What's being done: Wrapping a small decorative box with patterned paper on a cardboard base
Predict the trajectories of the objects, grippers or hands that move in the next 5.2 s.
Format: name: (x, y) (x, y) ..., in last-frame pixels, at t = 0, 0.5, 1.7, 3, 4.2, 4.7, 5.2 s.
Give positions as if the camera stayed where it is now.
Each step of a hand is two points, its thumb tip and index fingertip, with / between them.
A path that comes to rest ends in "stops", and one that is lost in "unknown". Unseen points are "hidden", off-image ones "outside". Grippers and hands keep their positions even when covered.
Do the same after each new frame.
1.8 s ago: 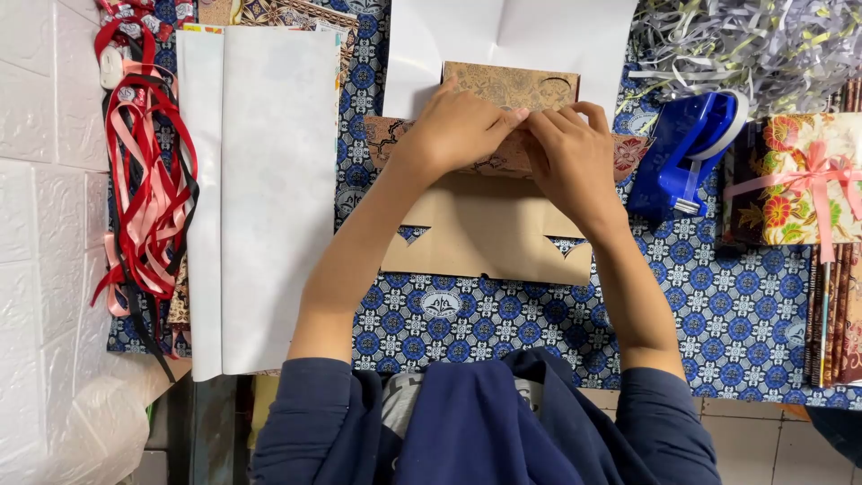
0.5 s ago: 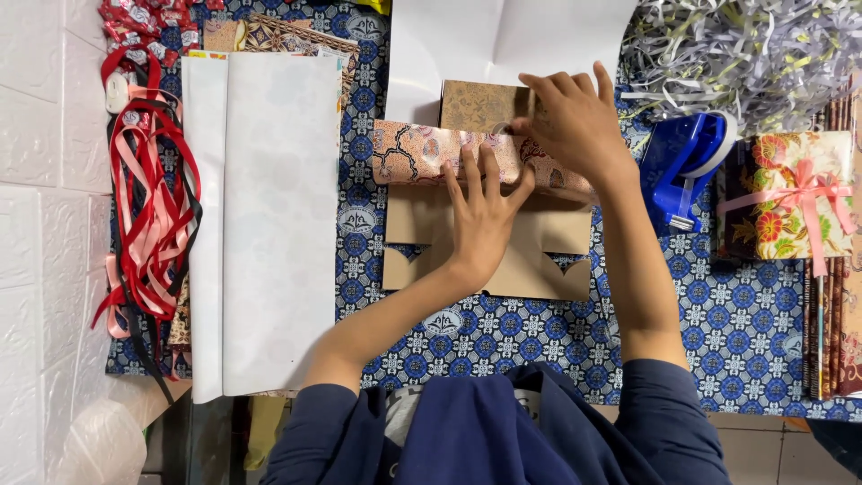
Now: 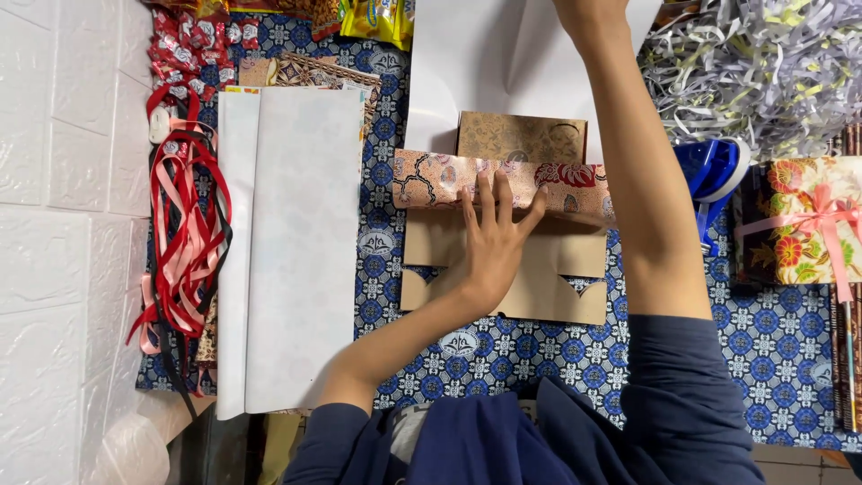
peach and maroon patterned wrapping paper: (512, 115) (517, 125) (517, 171) (510, 162) (507, 153) (510, 169) (504, 164)
left hand: (511, 224)/(545, 188) (509, 222)/(541, 187) (494, 230)/(505, 203) (451, 109)/(434, 109) (442, 91)/(410, 103) (417, 78)/(432, 95) (398, 90)/(426, 96)

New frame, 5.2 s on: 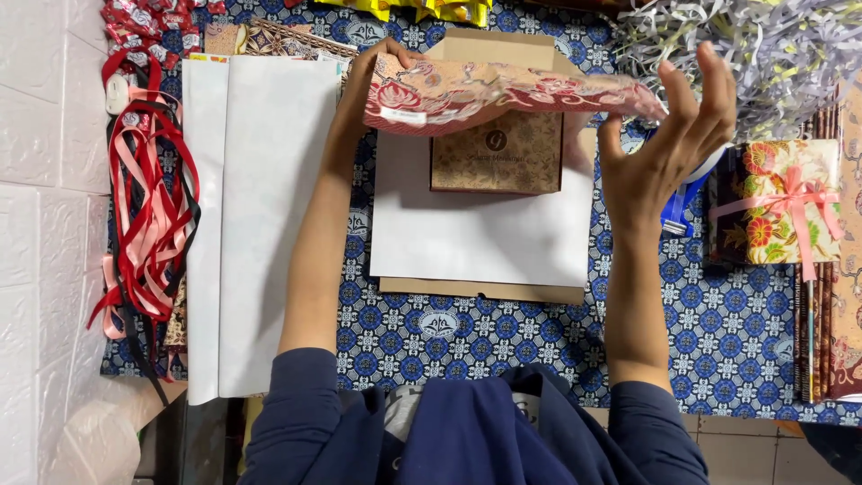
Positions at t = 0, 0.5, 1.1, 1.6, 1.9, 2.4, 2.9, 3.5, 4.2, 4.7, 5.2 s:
peach and maroon patterned wrapping paper: (488, 141) (482, 162) (482, 172) (488, 137) (490, 138) (483, 135) (491, 130) (491, 128) (495, 123) (494, 111) (500, 115)
small brown decorative box: (496, 148) (496, 148) (496, 148) (496, 148) (496, 148) (496, 148) (496, 148) (498, 128) (502, 123) stops
left hand: (377, 59)/(407, 68) (348, 67)/(326, 48) (475, 264)/(497, 264) (506, 153)/(506, 160) (488, 132)/(500, 139) (515, 213)/(507, 167) (507, 211)/(512, 169) (503, 212)/(516, 167) (486, 199)/(506, 169) (488, 196)/(506, 170) (481, 195)/(502, 175)
right hand: (623, 101)/(665, 69) (548, 76)/(549, 80) (559, 69)/(557, 74) (570, 66)/(570, 73) (559, 83)/(557, 95) (541, 82)/(542, 87) (517, 84)/(525, 62) (516, 92)/(515, 100) (509, 143)/(516, 93) unknown

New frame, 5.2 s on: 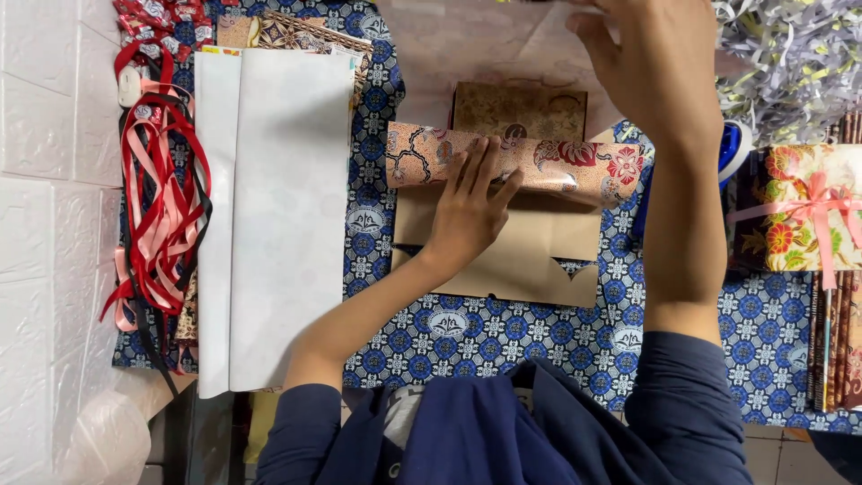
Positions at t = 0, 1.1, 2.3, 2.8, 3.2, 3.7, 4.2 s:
peach and maroon patterned wrapping paper: (517, 115) (520, 144) (516, 152) stops
left hand: (494, 195)/(516, 176) (486, 212)/(497, 191) (409, 89)/(412, 88) (457, 158)/(487, 143) (491, 224)/(510, 173) (482, 193)/(510, 172) (484, 184)/(508, 173)
right hand: (577, 27)/(578, 19) (526, 205)/(522, 200) (526, 212)/(498, 173) (523, 212)/(495, 180) (629, 151)/(617, 154) (638, 100)/(624, 95) (662, 113)/(655, 86)

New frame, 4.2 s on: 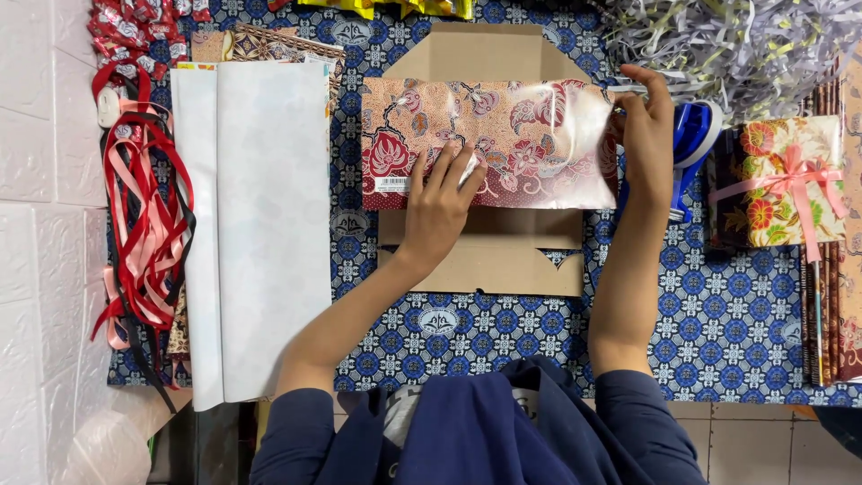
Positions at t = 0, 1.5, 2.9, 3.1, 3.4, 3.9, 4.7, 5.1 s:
left hand: (462, 179)/(483, 166) (447, 184)/(472, 166) (490, 219)/(495, 175) (487, 210)/(500, 173) (493, 213)/(491, 190) (491, 221)/(476, 212) (455, 215)/(456, 224) (449, 224)/(450, 222)
right hand: (630, 96)/(621, 70) (587, 111)/(594, 107) (517, 147)/(480, 128) (507, 164)/(467, 143) (493, 181)/(453, 159) (499, 194)/(456, 162) stops

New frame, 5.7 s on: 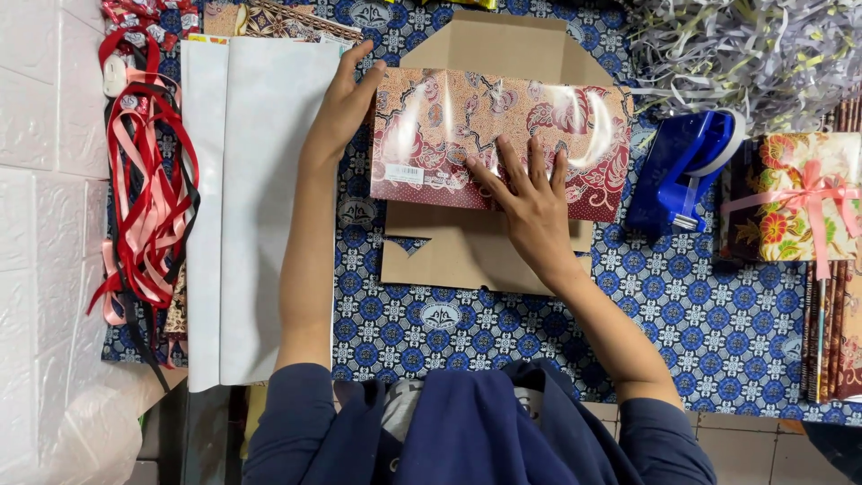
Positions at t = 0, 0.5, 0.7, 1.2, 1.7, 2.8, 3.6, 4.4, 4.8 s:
left hand: (381, 65)/(372, 40) (399, 63)/(394, 21) (371, 57)/(371, 34) (503, 259)/(494, 244) (497, 217)/(504, 197) (511, 198)/(516, 190) (401, 174)/(378, 156) (454, 236)/(450, 243) (539, 222)/(539, 206)
right hand: (526, 187)/(473, 160) (523, 186)/(473, 161) (522, 186)/(473, 161) (503, 189)/(471, 162) (514, 179)/(475, 159) (525, 185)/(478, 166) (527, 184)/(481, 163) (525, 181)/(481, 163) (520, 181)/(478, 165)

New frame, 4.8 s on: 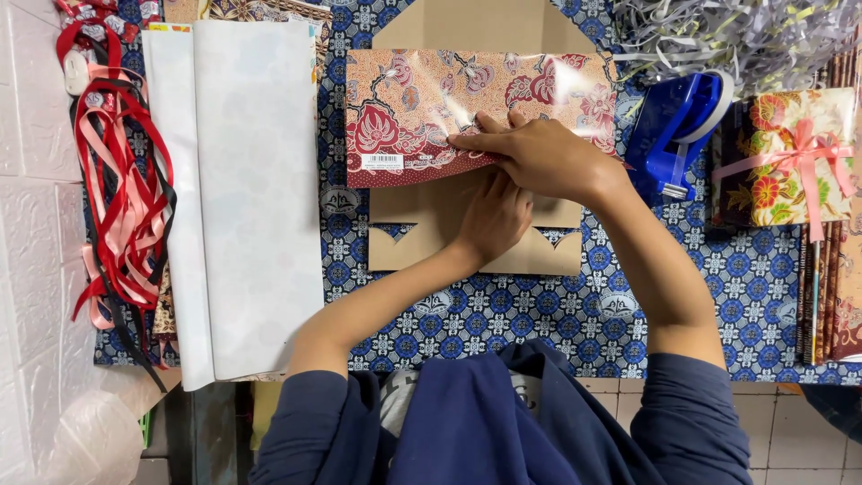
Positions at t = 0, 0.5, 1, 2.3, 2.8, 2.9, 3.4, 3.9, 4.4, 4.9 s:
left hand: (525, 202)/(525, 185) (561, 214)/(564, 209) (502, 192)/(504, 163) (463, 203)/(471, 192) (437, 241)/(452, 225) (442, 223)/(457, 201) (455, 172)/(459, 123) (440, 153)/(459, 121) (437, 145)/(461, 117) (435, 141)/(461, 114)
right hand: (501, 161)/(457, 146) (501, 162)/(456, 147) (510, 148)/(465, 136) (499, 177)/(452, 146) (483, 179)/(447, 151) (479, 179)/(447, 152) (470, 199)/(451, 154) (466, 168)/(461, 132) (521, 164)/(519, 135) (554, 161)/(555, 122)

